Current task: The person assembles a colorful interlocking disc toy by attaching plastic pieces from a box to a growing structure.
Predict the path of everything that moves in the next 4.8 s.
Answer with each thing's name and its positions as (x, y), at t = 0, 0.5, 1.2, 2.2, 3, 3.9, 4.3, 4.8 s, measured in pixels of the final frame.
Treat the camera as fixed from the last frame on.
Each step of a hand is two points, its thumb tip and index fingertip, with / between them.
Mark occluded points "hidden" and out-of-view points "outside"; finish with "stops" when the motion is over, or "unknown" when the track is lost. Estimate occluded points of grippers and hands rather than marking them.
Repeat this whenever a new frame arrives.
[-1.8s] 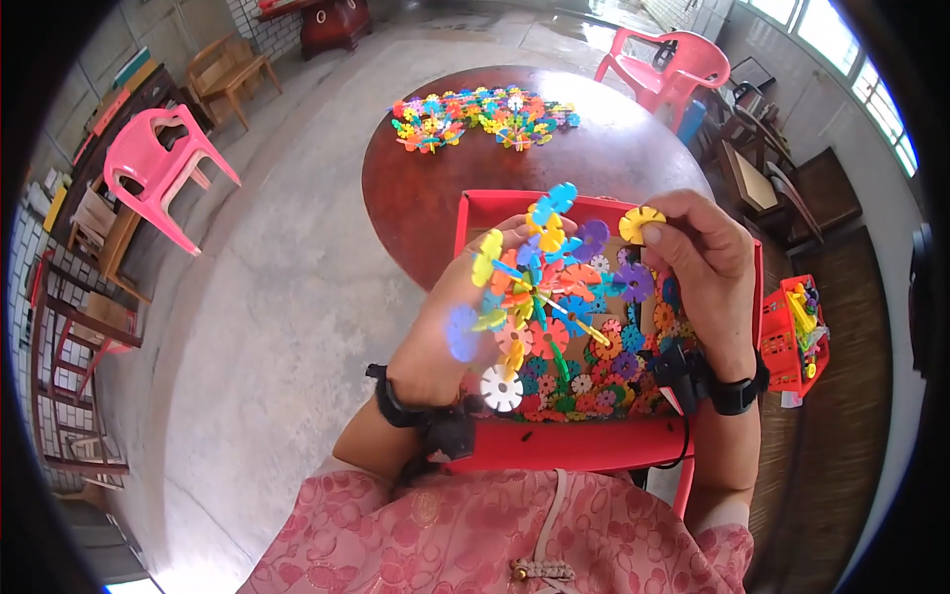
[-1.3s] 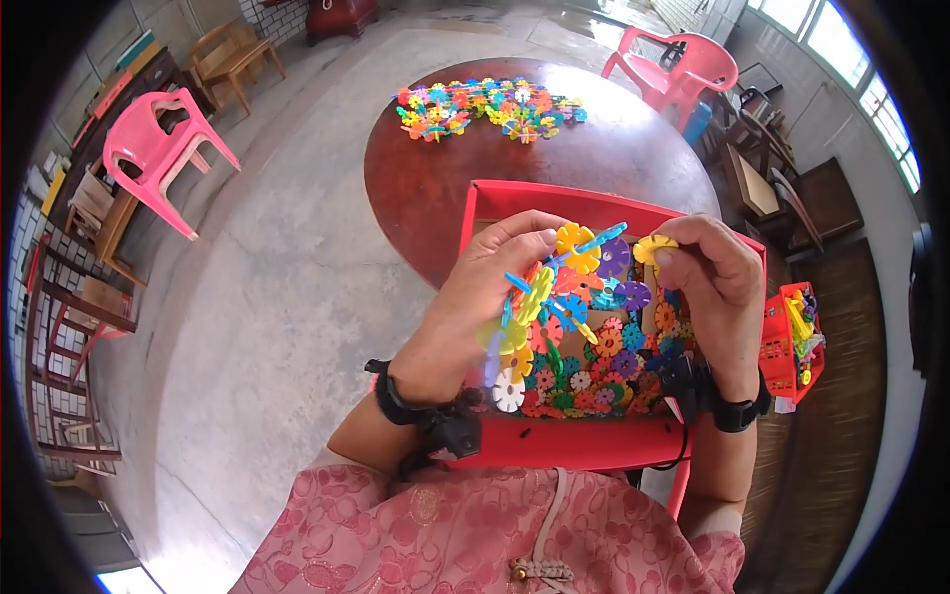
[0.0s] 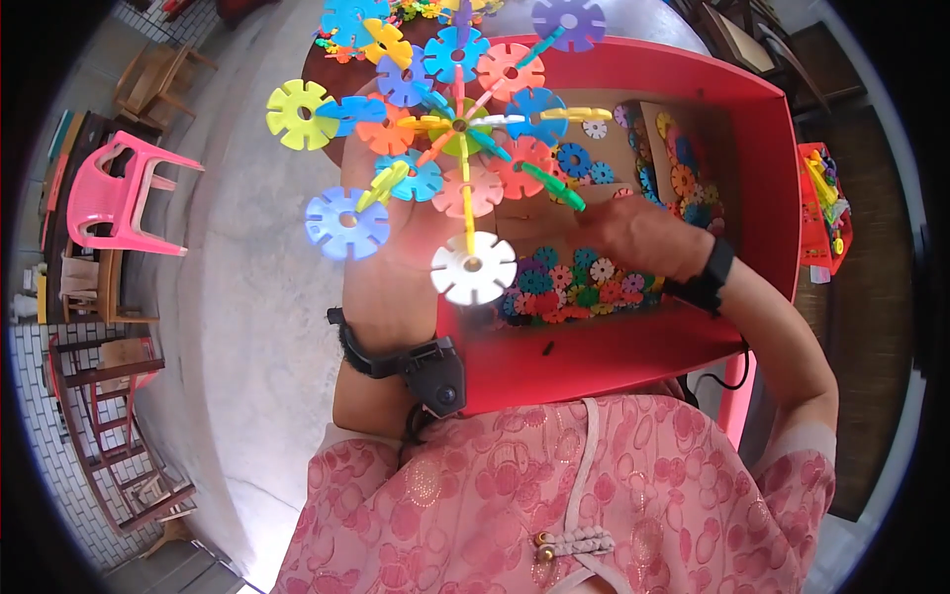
colorful interlocking disc structure: (460, 131) (484, 141) (480, 125) (511, 143) (559, 204) (540, 247) (530, 255) (543, 208)
yellow plastic disc: (537, 46) (488, 15) (458, 0) (495, 3) (535, 170) (506, 178) (492, 169) (489, 73)
teal plastic disc: hidden hidden (663, 121) (645, 106) (638, 112) (651, 124) (637, 151) (640, 129)
left hand: (362, 109)/(422, 89) (451, 137)/(450, 92) (442, 100)/(467, 70) (433, 91)/(504, 80) (498, 92)/(550, 70) (517, 141)/(538, 106) (522, 158)/(563, 123) (461, 131)/(532, 145)
right hand: (592, 242)/(576, 240) (590, 278)/(574, 262) (667, 128)/(677, 113) (652, 107)/(659, 95) (642, 116)/(651, 98) (663, 117)/(662, 103) (645, 146)/(644, 126) (644, 125)/(643, 118)

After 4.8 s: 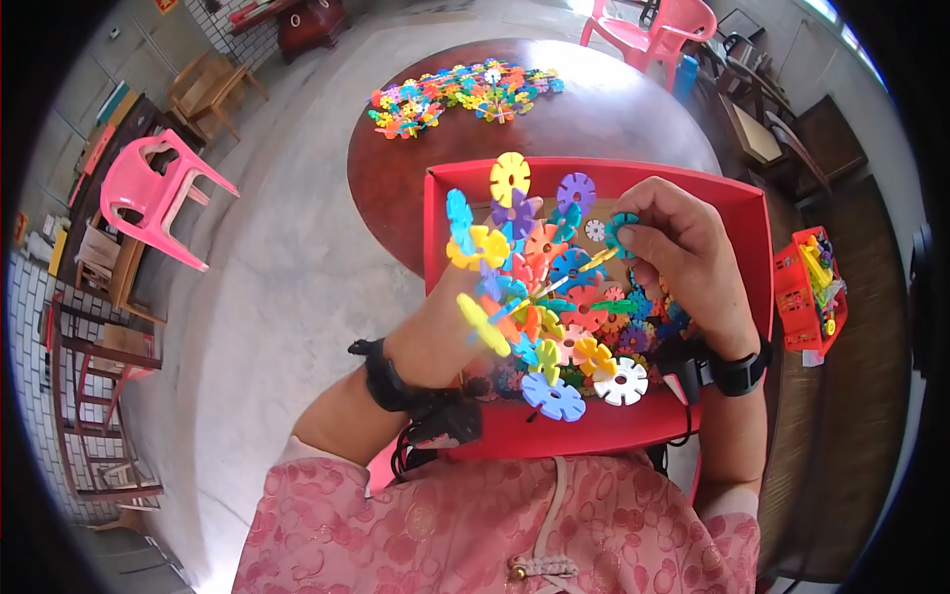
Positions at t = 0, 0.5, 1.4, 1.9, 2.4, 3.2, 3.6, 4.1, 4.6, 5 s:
colorful interlocking disc structure: (540, 294) (599, 290) (634, 259) (582, 237) (585, 246) (582, 262) (612, 272) (518, 192) (478, 173) (500, 196)
yellow plastic disc: (511, 178) (602, 196) (649, 174) (594, 131) (609, 149) (641, 190) (679, 220) (529, 53) (461, 48) (506, 65)
teal plastic disc: (623, 233) (664, 222) (655, 230) (700, 231) (703, 241) (701, 264) (693, 268) (647, 174) (595, 137) (611, 163)
left hand: (483, 225)/(538, 241) (559, 185)/(610, 212) (618, 215)/(643, 228) (529, 173)/(592, 198) (555, 215)/(574, 196) (593, 283)/(595, 205) (624, 283)/(623, 200) (454, 223)/(517, 195) (372, 167)/(453, 132) (412, 140)/(488, 122)
right hand: (627, 230)/(627, 224) (660, 216)/(660, 216) (648, 241)/(648, 211) (701, 231)/(705, 219) (707, 244)/(712, 234) (703, 268)/(713, 257) (690, 283)/(699, 265) (697, 207)/(683, 209) (621, 287)/(621, 273) (623, 293)/(621, 282)

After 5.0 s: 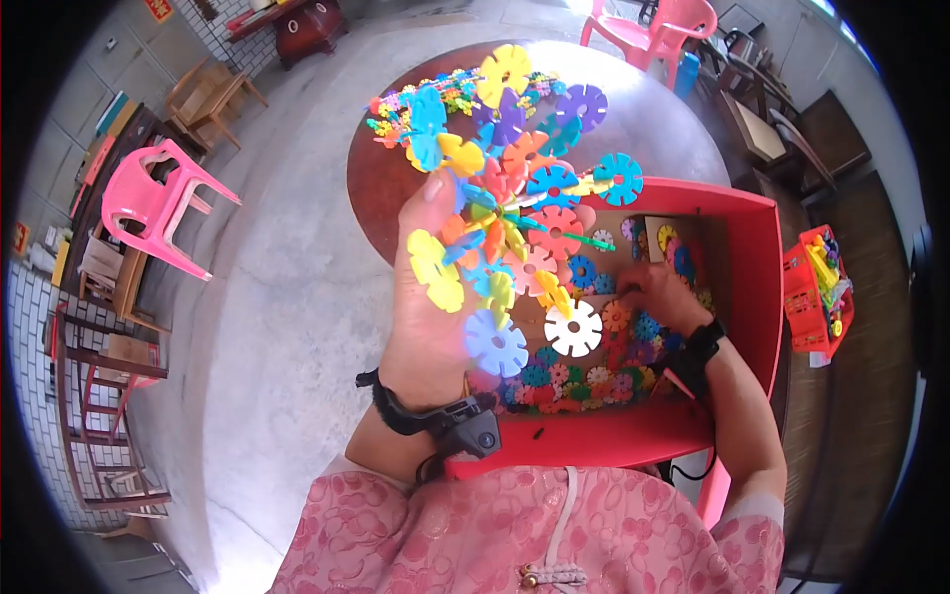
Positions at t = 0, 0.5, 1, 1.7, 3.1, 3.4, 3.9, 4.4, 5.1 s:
colorful interlocking disc structure: (500, 215) (487, 200) (497, 203) (497, 199) (584, 275) (580, 282) (559, 286) (539, 271) (549, 277)
yellow plastic disc: (503, 74) (489, 63) (500, 66) (502, 61) (587, 247) (563, 292) (523, 260) (482, 174) (509, 196)
teal plastic disc: (617, 178) (604, 167) (612, 172) (613, 167) (687, 178) (705, 200) (696, 214) (666, 191) (673, 209)
coral red plastic disc: hidden hidden hidden hidden (680, 264) (684, 274) (693, 283) (687, 277) (685, 267)
left hand: (405, 159)/(486, 135) (396, 140)/(515, 139) (405, 148)/(533, 145) (378, 146)/(529, 134) (577, 366)/(572, 183) (524, 358)/(565, 197) (540, 250)/(558, 191) (483, 342)/(508, 247) (496, 340)/(519, 263)
right hand: (628, 302)/(626, 291) (622, 281)/(620, 278) (618, 296)/(619, 286) (622, 300)/(617, 277) (672, 269)/(689, 258) (677, 273)/(693, 264) (689, 282)/(699, 273) (684, 277)/(695, 269) (685, 275)/(687, 269)

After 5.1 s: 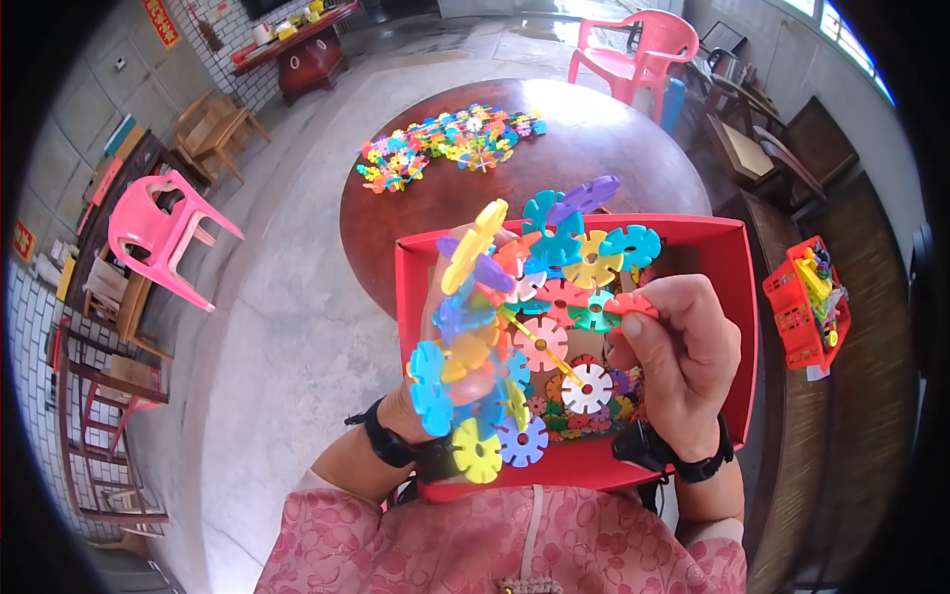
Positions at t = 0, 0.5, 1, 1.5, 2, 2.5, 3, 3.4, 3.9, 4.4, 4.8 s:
colorful interlocking disc structure: (512, 319) (510, 265) (526, 234) (492, 236) (472, 242) (462, 246) (450, 220) (454, 206) (434, 207) (429, 215) (430, 215)
yellow plastic disc: (473, 247) (492, 149) (478, 162) (409, 163) (398, 178) (391, 183) (360, 156) (378, 158) (344, 177) (335, 189) (339, 192)
teal plastic disc: (631, 248) (619, 230) (600, 190) (536, 136) (543, 126) (532, 133) (485, 123) (453, 125) (451, 112) stops
coral red plastic disc: (631, 306) (617, 299) (629, 224) (587, 192) (589, 191) (574, 198) (543, 166) (503, 157) (508, 144) stops
left hand: (463, 378)/(487, 307) (431, 218)/(534, 211) (456, 210)/(543, 200) (471, 281)/(482, 187) (467, 306)/(451, 205) (439, 299)/(446, 223) (420, 252)/(443, 194) (435, 236)/(454, 180) (327, 228)/(437, 162) (344, 216)/(437, 163) (353, 213)/(450, 165)
right hand: (631, 313)/(633, 308) (659, 284)/(665, 208) (635, 237)/(621, 205) (593, 357)/(571, 342) (576, 383)/(563, 378) (576, 421)/(571, 422) (576, 414)/(574, 407) (585, 379)/(565, 362) (605, 349)/(588, 332) stops

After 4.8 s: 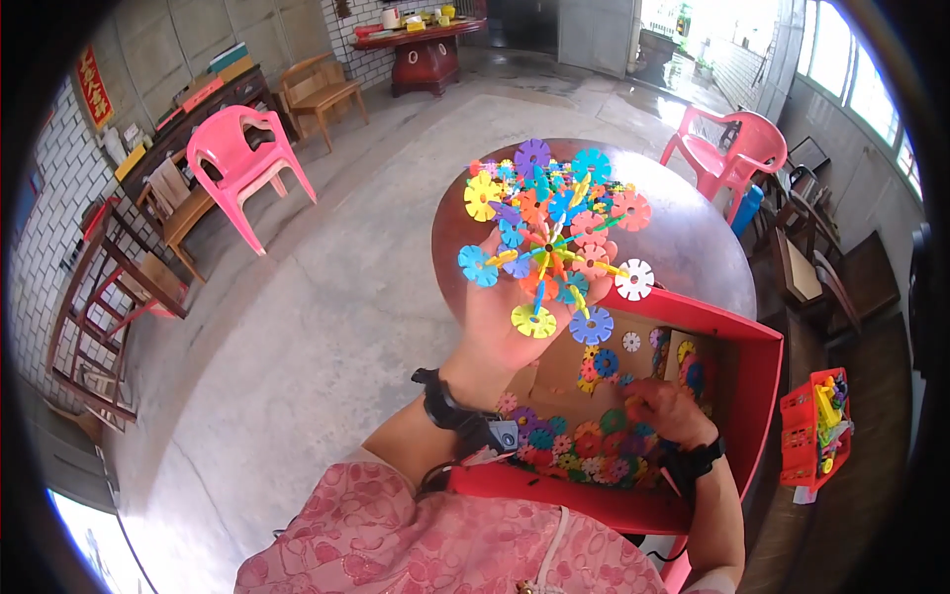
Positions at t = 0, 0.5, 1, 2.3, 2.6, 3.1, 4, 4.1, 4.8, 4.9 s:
colorful interlocking disc structure: (551, 245) (562, 248) (564, 250) (575, 266) (573, 271) (590, 282) (588, 261) (593, 262) (612, 272) (626, 258)
yellow plastic disc: (482, 196) (496, 191) (501, 190) (523, 193) (522, 196) (552, 225) (521, 234) (524, 237) (568, 270) (581, 256)
teal plastic disc: (591, 168) (610, 175) (615, 182) (637, 208) (639, 215) (655, 227) (604, 181) (600, 187) (598, 194) (614, 173)
coral red plastic disc: (631, 211) (646, 223) (648, 233) (655, 264) (654, 274) (665, 276) (645, 210) (642, 214) (638, 214) (653, 194)
coral red plastic disc: hidden hidden hidden (658, 378) (655, 385) (656, 381) (682, 350) (683, 353) (710, 335) (732, 312)
lime green plastic disc: hidden hidden hidden (671, 371) (668, 377) (668, 373) (676, 340) (677, 341) (705, 359) (726, 343)
left hand: (491, 218)/(577, 210) (522, 228)/(590, 226) (531, 233)/(593, 229) (538, 234)/(604, 254) (530, 238)/(602, 261) (557, 241)/(601, 242) (552, 254)/(595, 241) (554, 256)/(594, 246) (547, 215)/(624, 228) (553, 190)/(632, 210)
right hand: (637, 413)/(627, 396) (638, 407)/(632, 392) (638, 409)/(630, 392) (663, 378)/(669, 367) (661, 384)/(668, 370) (662, 379)/(661, 363) (690, 353)/(679, 325) (690, 352)/(678, 324) (714, 327)/(705, 338) (736, 308)/(725, 319)

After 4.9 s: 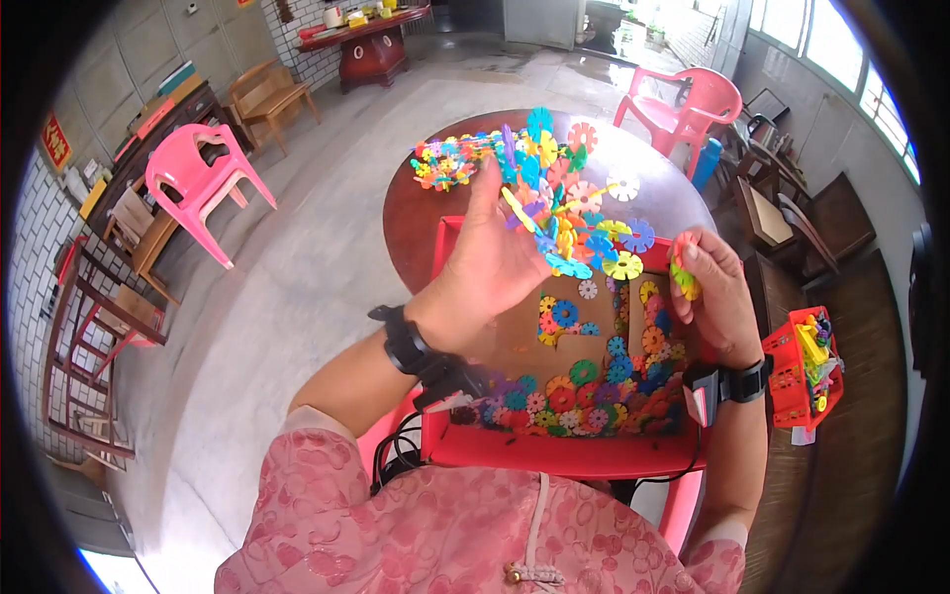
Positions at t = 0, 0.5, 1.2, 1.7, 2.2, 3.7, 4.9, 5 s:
colorful interlocking disc structure: (564, 205) (645, 219) (642, 288) (628, 306) (628, 312) (626, 321) (630, 279) (631, 278)
yellow plastic disc: (518, 209) (613, 237) (658, 369) (630, 366) hidden hidden (649, 333) (654, 334)
teal plastic disc: (540, 125) (634, 143) (595, 274) (576, 337) (613, 369) (594, 370) (606, 337) (609, 335)
coral red plastic disc: (582, 140) (665, 154) (623, 216) (602, 279) (642, 342) (623, 354) (607, 271) (608, 267)
coral red plastic disc: (684, 247) (679, 233) (672, 216) (689, 231) (698, 272) (681, 292) (652, 197) (648, 194)
lime green plastic disc: (683, 278) hidden hidden (708, 263) hidden hidden (699, 276) (697, 269)
left hand: (479, 149)/(565, 159) (608, 160)/(659, 173) (620, 211)/(673, 224) (632, 259)/(650, 249) (636, 294)/(647, 283) (647, 299)/(640, 290) (639, 227)/(645, 230) (636, 225)/(638, 217)
right hand: (688, 242)/(679, 254) (693, 211)/(683, 214) (677, 215)/(671, 224) (702, 229)/(700, 243) (710, 275)/(715, 276) (686, 300)/(697, 293) (703, 268)/(686, 242) (705, 264)/(692, 243)

